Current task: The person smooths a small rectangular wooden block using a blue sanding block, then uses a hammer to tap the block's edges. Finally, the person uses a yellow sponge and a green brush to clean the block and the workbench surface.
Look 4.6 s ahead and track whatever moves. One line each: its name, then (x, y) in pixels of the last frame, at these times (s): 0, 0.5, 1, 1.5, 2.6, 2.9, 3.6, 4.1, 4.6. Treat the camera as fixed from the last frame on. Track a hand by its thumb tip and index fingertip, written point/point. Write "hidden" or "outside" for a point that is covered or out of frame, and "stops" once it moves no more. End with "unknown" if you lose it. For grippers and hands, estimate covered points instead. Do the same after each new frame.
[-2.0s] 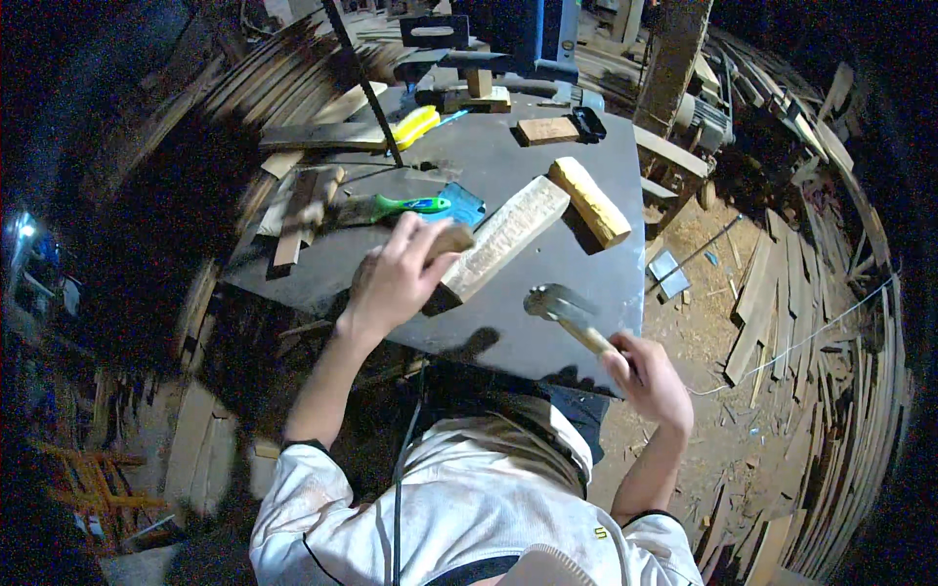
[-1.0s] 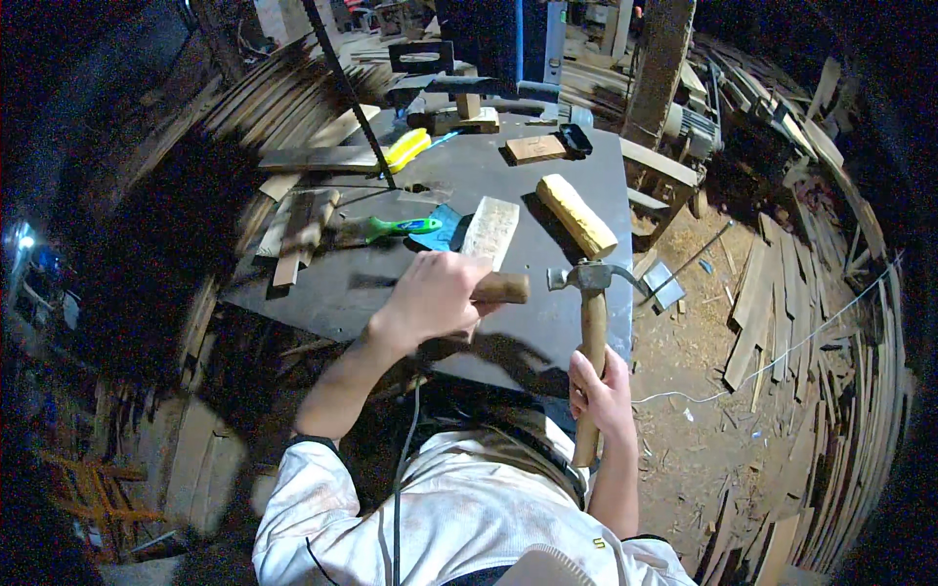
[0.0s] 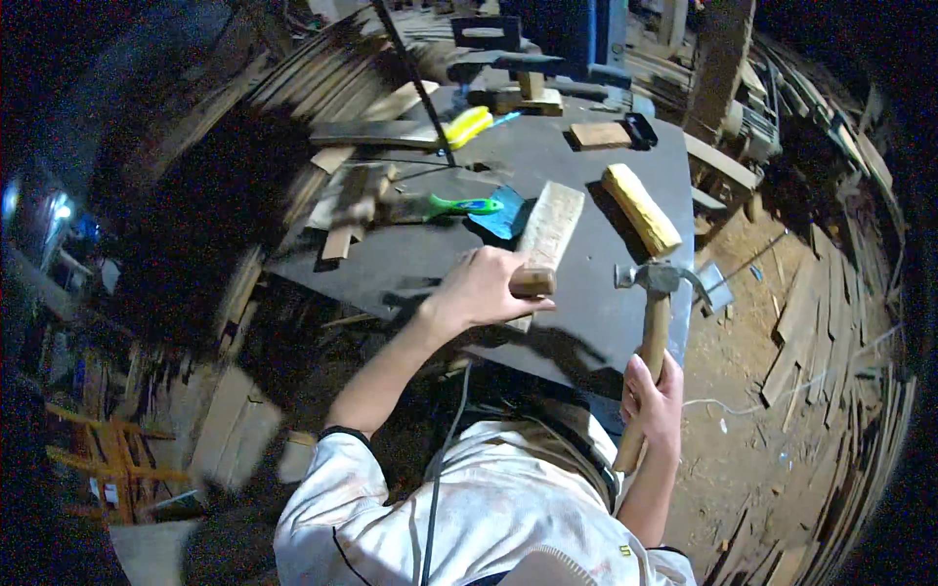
claw hammer with wooden handle: (654, 337) (652, 338) (657, 333) (664, 320) (683, 294) (786, 369) (733, 458) (720, 402) (718, 401)
chisel with wooden handle: (491, 280) (538, 316) (607, 336) (619, 337) (623, 306) (630, 298) (632, 295) (619, 281) (614, 276)
pale rectangular wooden block: (541, 246) (557, 262) (538, 259) stops
left hand: (546, 305)/(520, 277) (580, 338)/(564, 318) (631, 396)/(632, 356) (647, 380)/(656, 367) (663, 347)/(652, 326) (677, 327)/(666, 311) (676, 312)/(665, 297) (662, 310)/(657, 290) (650, 300)/(642, 283)
right hand: (631, 358)/(635, 365) (632, 360)/(632, 366) (638, 362)/(633, 351) (643, 364)/(644, 364) (658, 354)/(655, 354) (760, 403)/(763, 371) (681, 453)/(683, 434) (683, 435)/(688, 434) (682, 427)/(686, 417)

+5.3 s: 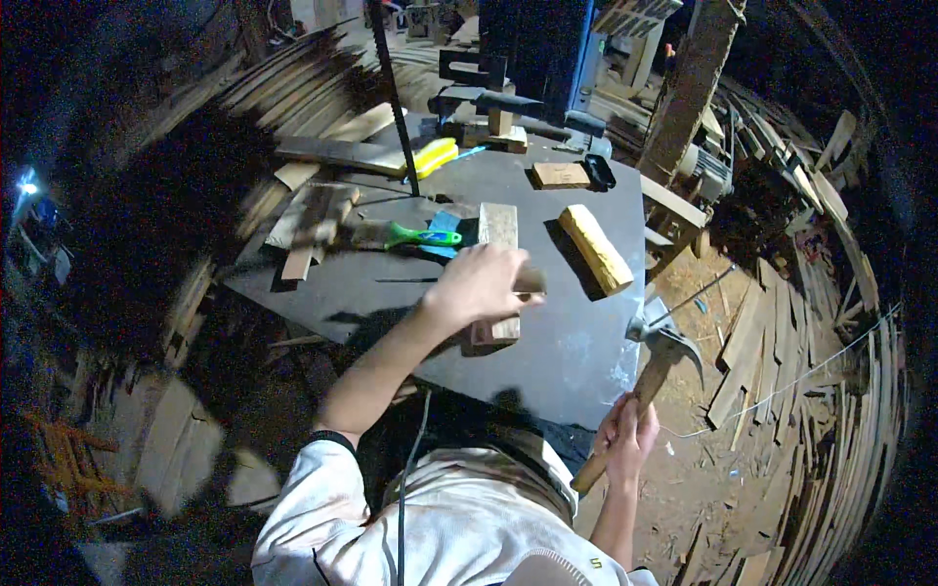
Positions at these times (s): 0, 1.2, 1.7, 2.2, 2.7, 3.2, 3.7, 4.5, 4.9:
claw hammer with wooden handle: (648, 385) (643, 378) (643, 374) (650, 365) (651, 373) (708, 379) (754, 460) (728, 459) (662, 373)
chisel with wooden handle: (484, 278) (490, 324) (486, 300) (570, 357) (560, 304) (563, 297) (566, 288) (562, 292) (544, 285)
pale rectangular wooden block: (497, 271) (509, 326) (508, 301) (480, 290) stops
left hand: (542, 303)/(532, 271) (548, 368)/(531, 323) (543, 335)/(530, 303) (619, 395)/(604, 375) (617, 312)/(595, 303) (619, 301)/(601, 289) (613, 298)/(597, 278) (609, 305)/(600, 292) (597, 305)/(585, 282)
right hand: (636, 399)/(622, 405) (634, 387)/(620, 397) (634, 385)/(619, 396) (638, 390)/(623, 395) (647, 387)/(630, 393) (690, 425)/(683, 405) (712, 436)/(697, 434) (682, 451)/(665, 439) (644, 416)/(636, 409)

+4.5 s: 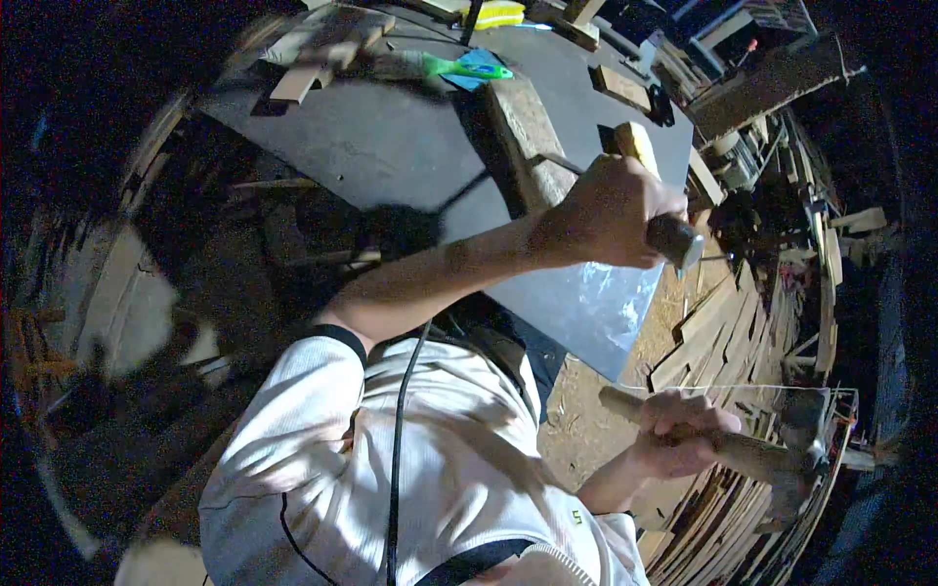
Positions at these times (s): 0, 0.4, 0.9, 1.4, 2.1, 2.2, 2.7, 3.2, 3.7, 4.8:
claw hammer with wooden handle: (740, 451) (690, 335) (671, 325) (662, 334) (657, 334) (661, 332) (751, 401) (733, 355) (744, 393) (725, 361)
chisel with wooden handle: (619, 207) (596, 190) (594, 183) (523, 163) (585, 257) (596, 253) (627, 213) (620, 198) (615, 183) (582, 176)
pale rectangular wooden block: (533, 154) (533, 154) (533, 154) (534, 139) (519, 185) stops
left hand: (663, 243)/(659, 225) (646, 235)/(642, 207) (642, 217)/(630, 199) (577, 224)/(572, 176) (629, 310)/(623, 280) (639, 307)/(631, 278) (677, 250)/(667, 231) (665, 234)/(669, 217) (659, 218)/(657, 201) (621, 215)/(624, 193)
right hand: (703, 427)/(683, 406) (664, 374)/(648, 359) (655, 354)/(641, 349) (656, 345)/(633, 342) (652, 341)/(630, 340) (651, 341)/(631, 340) (732, 414)/(723, 385) (709, 391)/(690, 368) (710, 389)/(689, 368) (719, 382)/(703, 356)

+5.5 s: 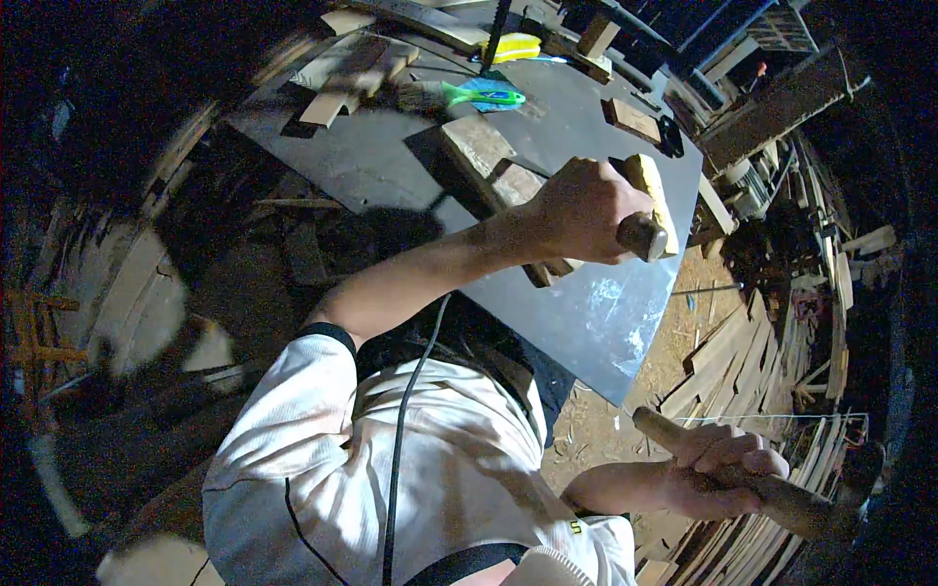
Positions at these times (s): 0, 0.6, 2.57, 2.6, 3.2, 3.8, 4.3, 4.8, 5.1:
claw hammer with wooden handle: (769, 491) (711, 423) (674, 340) (683, 347) (779, 424) (754, 372) (752, 428) (716, 425) (692, 388)
chisel with wooden handle: (589, 207) (575, 194) (627, 196) (627, 195) (641, 230) (643, 227) (637, 224) (630, 226) (591, 244)
left hand: (630, 241)/(628, 221) (613, 227)/(606, 210) (683, 240)/(676, 219) (685, 244)/(678, 222) (690, 271)/(678, 251) (689, 268)/(678, 250) (679, 268)/(672, 246) (661, 265)/(669, 247) (612, 295)/(625, 270)
right hand: (754, 510)/(755, 456) (648, 392)/(649, 373) (664, 352)/(649, 334) (671, 362)/(663, 337) (768, 473)/(766, 408) (728, 418)/(724, 390) (699, 433)/(710, 403) (684, 421)/(663, 393) (685, 396)/(666, 376)

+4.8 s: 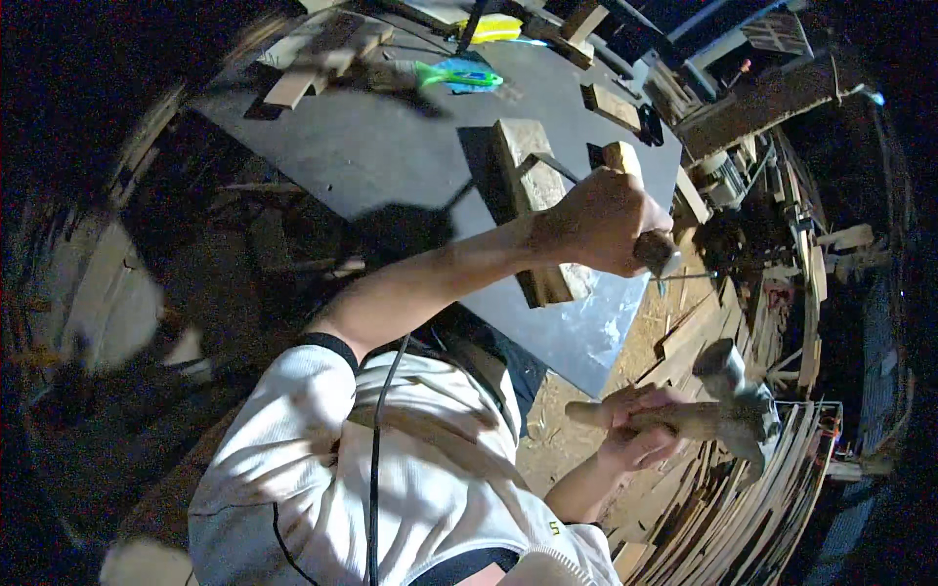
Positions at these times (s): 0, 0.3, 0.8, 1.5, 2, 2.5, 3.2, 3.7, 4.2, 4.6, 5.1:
claw hammer with wooden handle: (696, 419) (670, 380) (640, 354) (636, 353) (637, 352) (640, 352) (660, 368) (723, 466) (685, 425) (663, 425) (653, 391)
chisel with wooden handle: (607, 217) (564, 234) (511, 206) (454, 207) (430, 220) (477, 225) (582, 305) (603, 268) (590, 252) (580, 237) (562, 204)
pale rectangular wooden block: (539, 207) (539, 207) (554, 216) (513, 220) (504, 221) (538, 214) (519, 193) stops
left hand: (638, 258)/(647, 239) (587, 287)/(600, 261) (523, 263)/(563, 227) (472, 234)/(540, 221) (458, 257)/(510, 234) (512, 253)/(544, 242) (625, 351)/(634, 327) (657, 298)/(657, 272) (637, 297)/(641, 275) (627, 274)/(626, 254) (602, 250)/(610, 230)
right hand: (665, 416)/(642, 387) (663, 389)/(643, 368) (634, 361)/(615, 354) (629, 357)/(612, 350) (634, 357)/(611, 347) (638, 357)/(614, 347) (662, 380)/(647, 365) (697, 476)/(685, 437) (651, 454)/(636, 429) (639, 440)/(633, 412) (627, 402)/(613, 378)

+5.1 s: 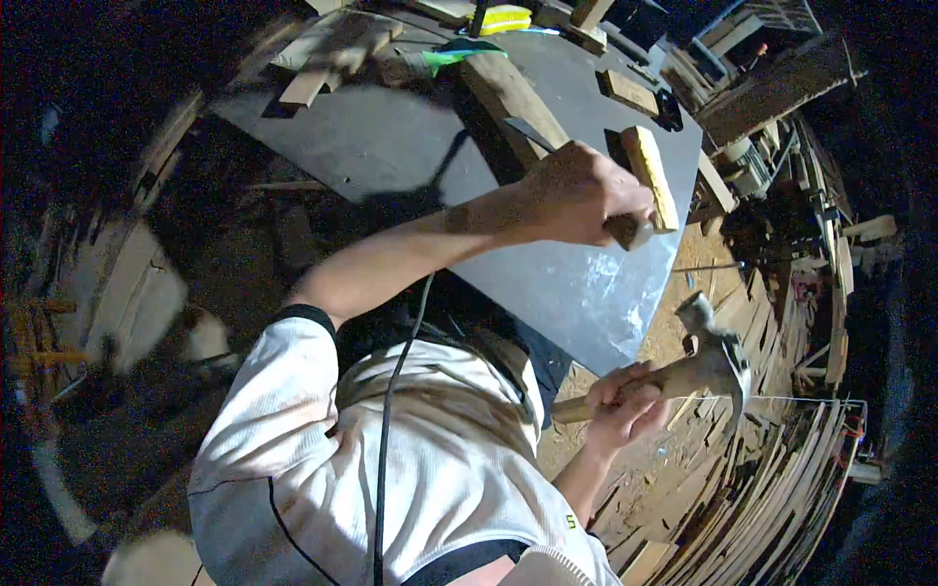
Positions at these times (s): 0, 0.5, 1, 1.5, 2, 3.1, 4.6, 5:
claw hammer with wooden handle: (674, 381) (651, 341) (652, 347) (658, 345) (689, 404) (652, 375) (730, 514) (692, 424)
chisel with wooden handle: (579, 186) (523, 170) (564, 272) (571, 293) (592, 262) (556, 185) (623, 295) (621, 276)
pale rectangular wooden block: (519, 122) (525, 122) (555, 206) (523, 192) stops
left hand: (621, 233)/(629, 213) (570, 220)/(577, 171) (602, 320)/(608, 303) (614, 350)/(612, 324) (641, 316)/(640, 288) (603, 223)/(601, 205) (670, 349)/(665, 323) (666, 325)/(666, 296)
right hand: (648, 391)/(634, 366) (640, 350)/(621, 345) (649, 353)/(626, 345) (650, 353)/(633, 347) (684, 446)/(670, 428) (621, 373)/(616, 366) (728, 517)/(723, 479) (678, 448)/(672, 422)

